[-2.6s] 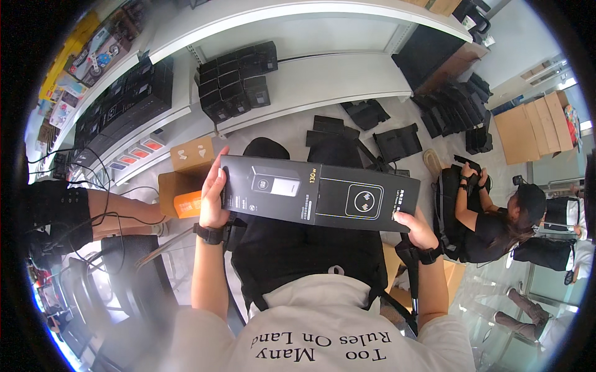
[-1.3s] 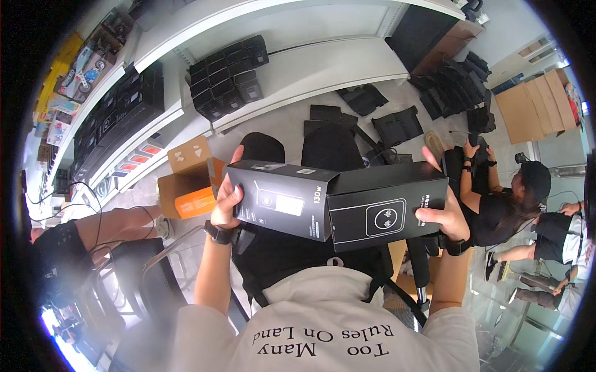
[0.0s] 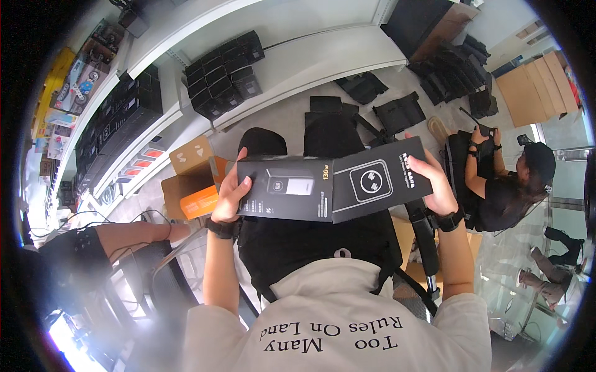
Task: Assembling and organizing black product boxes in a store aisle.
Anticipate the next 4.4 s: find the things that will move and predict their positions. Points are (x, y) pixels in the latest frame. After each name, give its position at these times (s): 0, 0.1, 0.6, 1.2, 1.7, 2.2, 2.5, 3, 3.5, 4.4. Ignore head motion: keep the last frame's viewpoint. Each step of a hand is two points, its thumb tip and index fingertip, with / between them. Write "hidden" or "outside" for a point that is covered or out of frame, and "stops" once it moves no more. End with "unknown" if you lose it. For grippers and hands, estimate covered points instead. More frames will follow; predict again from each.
black 130W printed box sleeve: (284, 189) (281, 184) (276, 179) (244, 139) (257, 137) (277, 135) (277, 135) (254, 180) (256, 188) (265, 188)
black box with round-face graphic: (382, 179) (379, 174) (367, 174) (376, 131) (297, 139) (329, 186) (323, 197) (364, 164) (368, 182) (367, 178)
left hand: (251, 175)/(246, 149) (247, 175)/(243, 150) (235, 168)/(240, 150) (204, 161)/(208, 137) (285, 189)/(286, 150) (299, 226)/(285, 180) (293, 227)/(279, 186) (209, 185)/(208, 165) (207, 189)/(206, 178) (222, 180)/(224, 160)
right hand: (412, 156)/(404, 137) (416, 152)/(404, 144) (398, 156)/(388, 153) (412, 171)/(416, 141) (334, 188)/(336, 150) (350, 221)/(345, 131) (358, 222)/(352, 154) (408, 167)/(393, 151) (405, 178)/(390, 158) (401, 161)/(388, 160)

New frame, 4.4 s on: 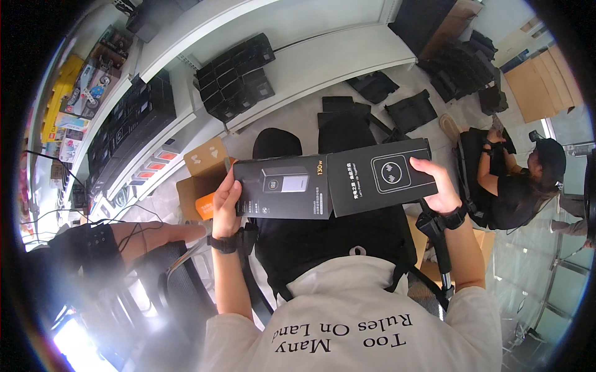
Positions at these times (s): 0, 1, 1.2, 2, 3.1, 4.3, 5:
black 130W printed box sleeve: (282, 187) (273, 182) (272, 182) (269, 179) (312, 191) (339, 268) (319, 145)
black box with round-face graphic: (383, 176) (375, 179) (371, 178) (369, 173) (391, 184) hidden hidden
left hand: (239, 180)/(241, 161) (235, 203)/(239, 174) (234, 202)/(239, 174) (227, 186)/(229, 170) (224, 191)/(249, 158) (272, 286)/(288, 236) (258, 128)/(299, 132)
right hand: (415, 158)/(402, 158) (403, 166)/(396, 157) (393, 176)/(391, 160) (405, 157)/(392, 154) (423, 151)/(379, 143) (410, 230)/(376, 228) (354, 103)/(335, 123)

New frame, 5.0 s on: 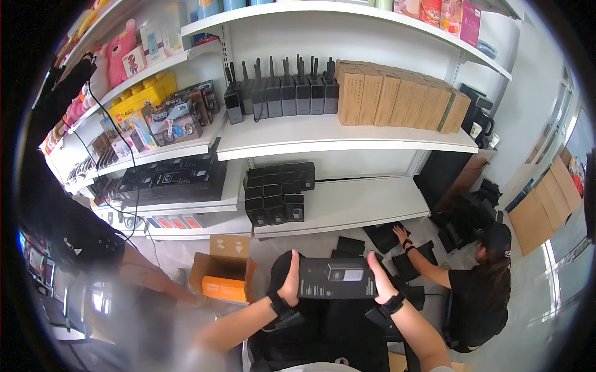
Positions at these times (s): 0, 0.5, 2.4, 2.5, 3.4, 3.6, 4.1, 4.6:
black 130W printed box sleeve: (336, 278) (330, 286) (328, 270) (330, 269) (336, 259) (344, 247) (339, 207) (331, 184)
left hand: (294, 250)/(322, 264) (307, 273)/(315, 280) (305, 280)/(304, 277) (305, 281)/(304, 277) (315, 263)/(307, 236) (330, 261)/(323, 224) (332, 222)/(325, 197) (322, 192)/(318, 175)
right hand: (370, 253)/(351, 265) (353, 276)/(346, 278) (348, 279)/(345, 273) (347, 279)/(344, 274) (355, 282)/(356, 253) (361, 270)/(366, 238) (390, 276)/(393, 272) (370, 309)/(370, 308)

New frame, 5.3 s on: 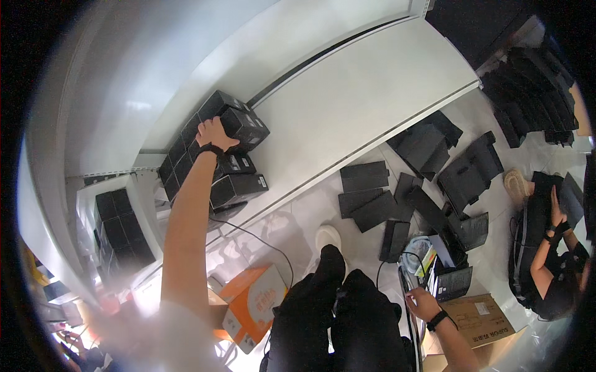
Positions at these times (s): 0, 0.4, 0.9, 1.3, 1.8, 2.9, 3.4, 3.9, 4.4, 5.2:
black box with smiling robot graphic: (443, 238) (443, 238) (443, 238) (443, 238) (443, 238) (456, 240) (475, 259) outside outside outside
left hand: (235, 140)/(217, 117) (234, 138)/(216, 116) (314, 286)/(313, 266) (306, 371)/(318, 366) (313, 369)/(325, 365) (311, 369)/(322, 365) (320, 360)/(328, 358) outside/(329, 361) outside outside
right hand: (409, 297)/(410, 293) (412, 296)/(412, 294) (421, 251)/(422, 249) (423, 240)/(430, 229) (409, 261)/(416, 248) (446, 249)/(447, 246) (486, 259)/(488, 256) outside outside outside

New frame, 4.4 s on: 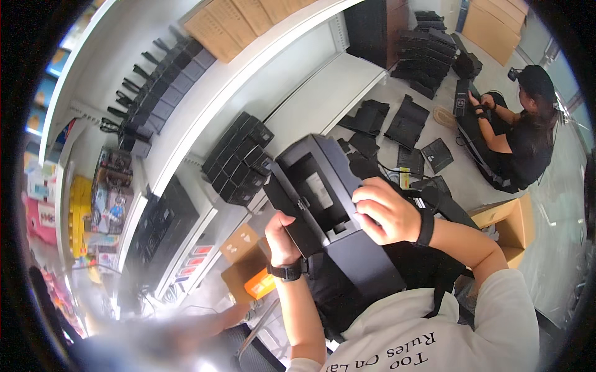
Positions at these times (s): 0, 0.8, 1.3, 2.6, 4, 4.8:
black box with smiling robot graphic: (317, 193) (331, 214) (333, 211) (366, 206) (365, 186) (370, 191)
left hand: (287, 212)/(300, 194) (286, 213)/(271, 184) (272, 217)/(274, 188) (323, 221)/(307, 187) (342, 202)/(335, 200) (364, 214)/(337, 185)
right hand: (360, 216)/(361, 212) (375, 221)/(366, 187) (379, 205)/(372, 193) (417, 172)/(398, 168) (387, 177)/(403, 145) (401, 174)/(396, 155)

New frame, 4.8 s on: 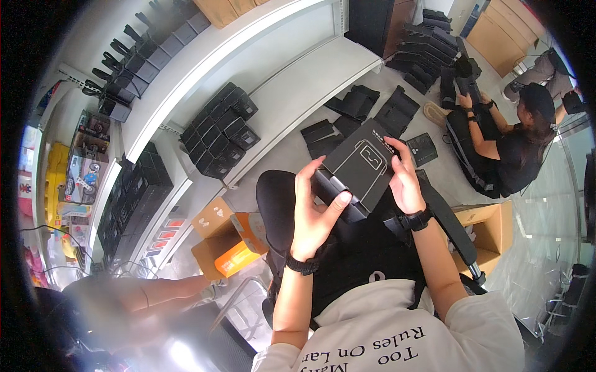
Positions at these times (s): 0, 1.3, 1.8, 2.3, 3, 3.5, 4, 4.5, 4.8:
black box with smiling robot graphic: (360, 167) (364, 167) (329, 181) (322, 179) stops
left hand: (349, 193)/(322, 160) (340, 183)/(312, 162) (300, 180)/(303, 182) (281, 185)/(294, 182) stops
right hand: (390, 157)/(387, 137) (399, 149)/(394, 135) (360, 169)/(353, 173) (351, 173)/(350, 178) stops

